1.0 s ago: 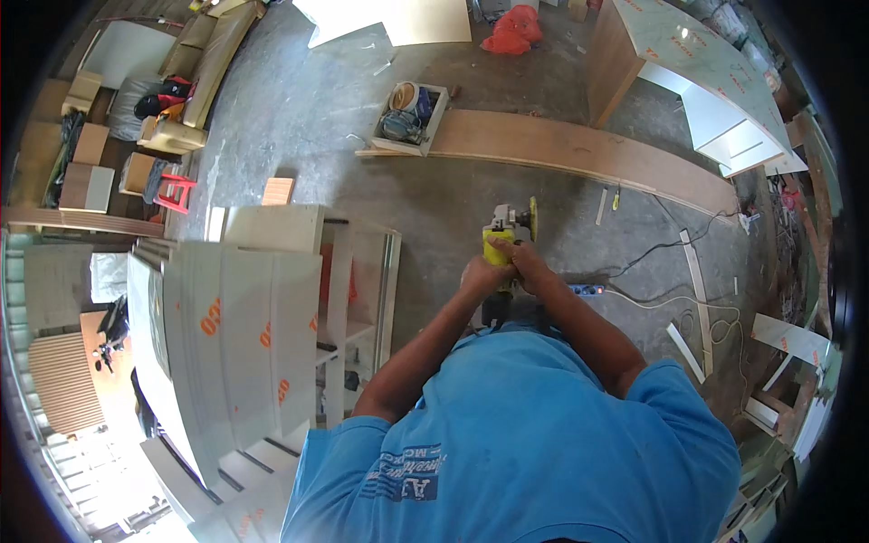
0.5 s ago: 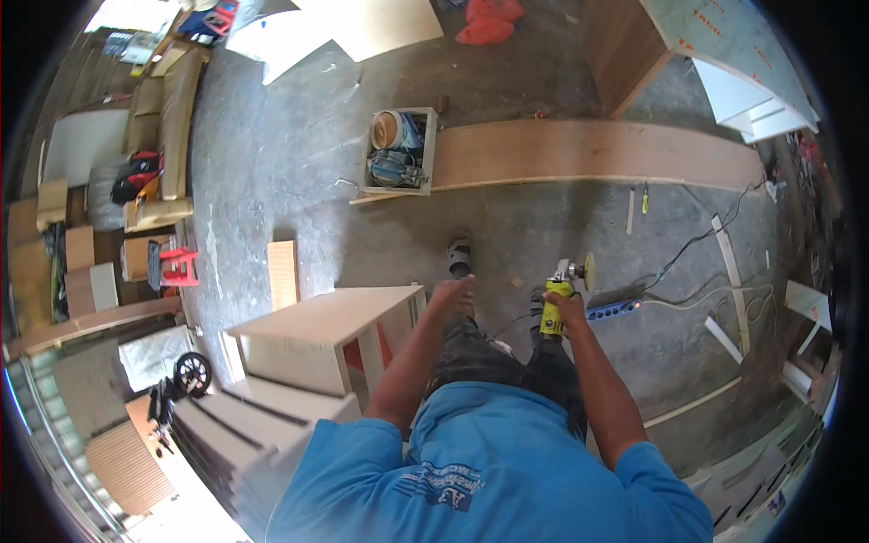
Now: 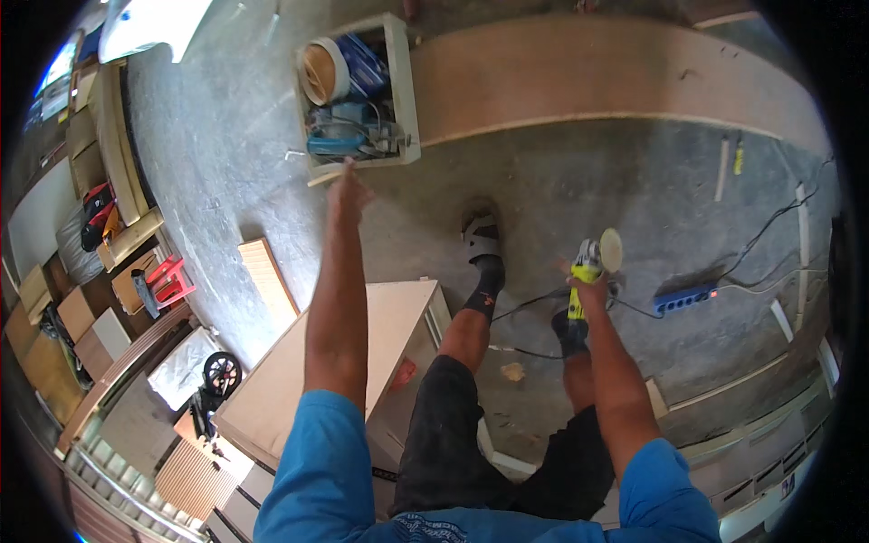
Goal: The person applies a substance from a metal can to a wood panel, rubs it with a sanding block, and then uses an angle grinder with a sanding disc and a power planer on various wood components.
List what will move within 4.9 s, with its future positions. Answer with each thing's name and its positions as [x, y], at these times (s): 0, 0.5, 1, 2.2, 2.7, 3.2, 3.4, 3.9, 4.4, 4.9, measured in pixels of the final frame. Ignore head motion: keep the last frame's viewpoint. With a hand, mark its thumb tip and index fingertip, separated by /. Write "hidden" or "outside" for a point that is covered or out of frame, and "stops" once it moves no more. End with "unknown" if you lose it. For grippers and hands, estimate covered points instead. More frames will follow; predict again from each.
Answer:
yellow angle grinder with sanding disc: [587, 274] [575, 255] [571, 242] stops
blue corded power planer: [348, 133] [356, 139] [424, 213] hidden hidden hidden hidden hidden hidden outside
left hand: [343, 166]/[350, 179] [324, 139]/[326, 137] [373, 212]/[375, 214] unknown
right hand: [564, 281]/[592, 264] [555, 263]/[572, 258] [547, 329]/[553, 305] unknown

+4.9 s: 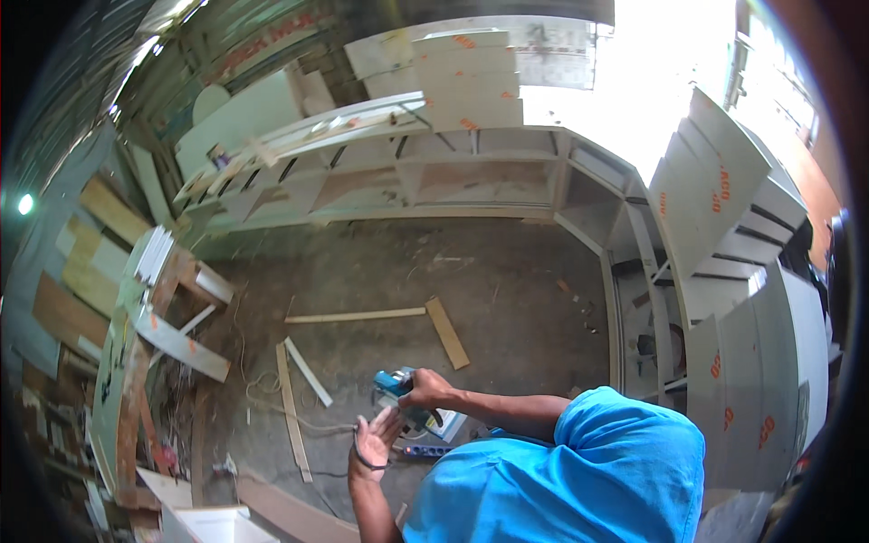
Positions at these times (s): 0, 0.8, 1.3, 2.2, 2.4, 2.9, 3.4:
blue corded power planer: [415, 400] [408, 443] [422, 464] [330, 493] [324, 486] [372, 462] [372, 462]
left hand: [353, 420]/[386, 410] [386, 429]/[405, 448] [411, 457]/[416, 465] [317, 496]/[317, 499] [321, 492]/[321, 494] [368, 476]/[365, 474] [370, 475]/[367, 472]
right hand: [403, 409]/[413, 396] [402, 456]/[415, 441] [445, 403]/[450, 402] [604, 320]/[610, 316] [528, 401]/[533, 403] [445, 458]/[453, 458] [443, 456]/[446, 456]

